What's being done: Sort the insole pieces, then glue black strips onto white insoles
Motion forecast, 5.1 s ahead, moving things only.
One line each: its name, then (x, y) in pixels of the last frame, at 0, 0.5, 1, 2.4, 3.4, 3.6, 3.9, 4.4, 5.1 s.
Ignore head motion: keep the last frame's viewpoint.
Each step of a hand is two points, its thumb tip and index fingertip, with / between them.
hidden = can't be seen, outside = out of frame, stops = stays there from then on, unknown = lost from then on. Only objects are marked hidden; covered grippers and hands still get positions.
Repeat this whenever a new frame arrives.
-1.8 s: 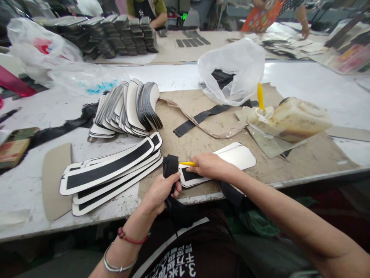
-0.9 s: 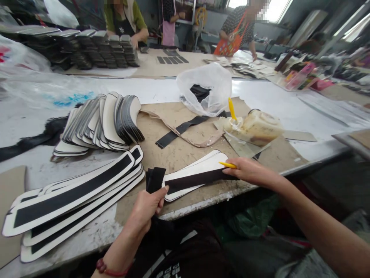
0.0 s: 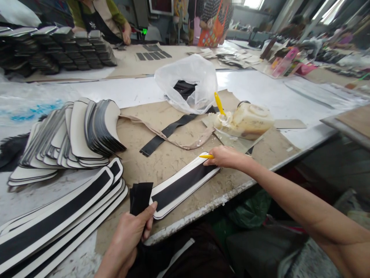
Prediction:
yellow-handled glue brush: (208, 157) (207, 157) (207, 157) (226, 157) (231, 172) (231, 174) (230, 184) (219, 203) (230, 194)
bunch of black strips: (140, 201) (142, 199) (142, 198) (141, 200) (82, 233) (84, 234) (89, 234) (87, 251) (74, 261)
single black strip: (183, 187) (184, 185) (184, 184) (186, 182) (166, 199) (168, 204) (169, 207) (164, 213) (169, 221)
white insole: (183, 187) (183, 187) (183, 187) (183, 187) (166, 198) (168, 204) (169, 207) (165, 213) (170, 221)
left hand: (158, 201)/(149, 229) (157, 200)/(148, 230) (159, 199)/(149, 229) (155, 203)/(152, 228) (117, 224)/(101, 246) (118, 227)/(102, 248) (121, 226)/(120, 227) (116, 234)/(115, 242) (104, 243)/(114, 236)
right hand: (205, 164)/(212, 161) (204, 164)/(211, 161) (203, 164)/(211, 161) (215, 158)/(220, 159) (215, 165)/(221, 177) (210, 172)/(221, 180) (210, 183)/(224, 190) (205, 196)/(214, 200) (210, 188)/(219, 196)

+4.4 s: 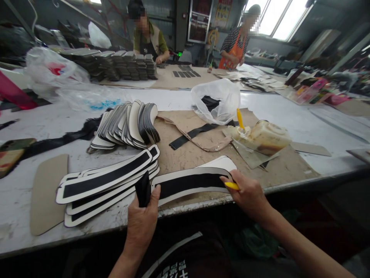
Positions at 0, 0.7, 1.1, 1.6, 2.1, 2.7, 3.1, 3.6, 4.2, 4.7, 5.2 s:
yellow-handled glue brush: (234, 186) (244, 181) (247, 183) (239, 182) (240, 179) (205, 198) (203, 203) (204, 202) (205, 196) (210, 191) (225, 170)
bunch of black strips: (143, 191) (135, 194) (135, 193) (133, 195) (136, 193) (154, 193) (159, 196) (157, 194) (149, 187) (140, 186) (132, 190)
single black strip: (192, 183) (195, 189) (198, 189) (192, 190) (190, 192) (213, 236) (212, 238) (214, 235) (209, 220) (201, 211) (188, 196)
white insole: (192, 184) (195, 190) (198, 191) (192, 191) (190, 192) (213, 236) (212, 238) (214, 235) (209, 220) (201, 212) (188, 196)
left hand: (161, 187)/(157, 194) (153, 189)/(155, 191) (155, 189)/(154, 191) (151, 189)/(147, 184) (156, 190)/(153, 191) (171, 199)/(169, 206) (174, 200)/(173, 206) (172, 199)/(172, 201) (169, 190)/(165, 188) (161, 188)/(158, 187) (154, 186)/(149, 183)
right hand: (223, 178)/(230, 185) (228, 174)/(234, 184) (229, 174)/(232, 183) (227, 173)/(227, 181) (228, 173)/(234, 185) (191, 213)/(203, 209) (191, 220)/(202, 214) (192, 215)/(203, 216) (198, 210)/(200, 211) (204, 208)/(210, 209) (212, 177)/(221, 183)

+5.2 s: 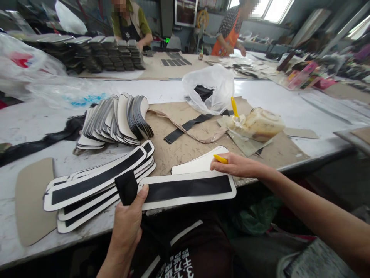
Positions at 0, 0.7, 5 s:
yellow-handled glue brush: (223, 161) (235, 166) (263, 118)
bunch of black strips: (127, 189) (133, 193) (165, 168)
single black strip: (186, 189) (191, 186) (95, 169)
white insole: (186, 190) (191, 186) (95, 169)
left hand: (150, 183)/(145, 181) (153, 191)/(153, 187) (177, 169)/(168, 186)
right hand: (209, 169)/(219, 173) (222, 162)/(225, 167) (259, 112)/(258, 118)

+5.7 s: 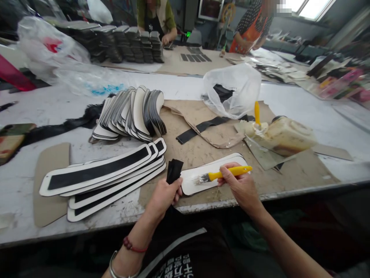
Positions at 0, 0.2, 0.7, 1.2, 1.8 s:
yellow-handled glue brush: (223, 174) (239, 170) (266, 165) (250, 182) (228, 179)
bunch of black strips: (174, 173) (174, 173) (175, 173) (175, 172) (155, 181)
left hand: (184, 178)/(180, 192) (184, 178)/(180, 192) (186, 177)/(180, 194) (187, 176)/(182, 193) (171, 184)/(176, 193)
right hand: (222, 167)/(222, 170) (236, 164)/(238, 167) (261, 160)/(259, 163) (244, 180)/(239, 181) (220, 171)/(213, 180)

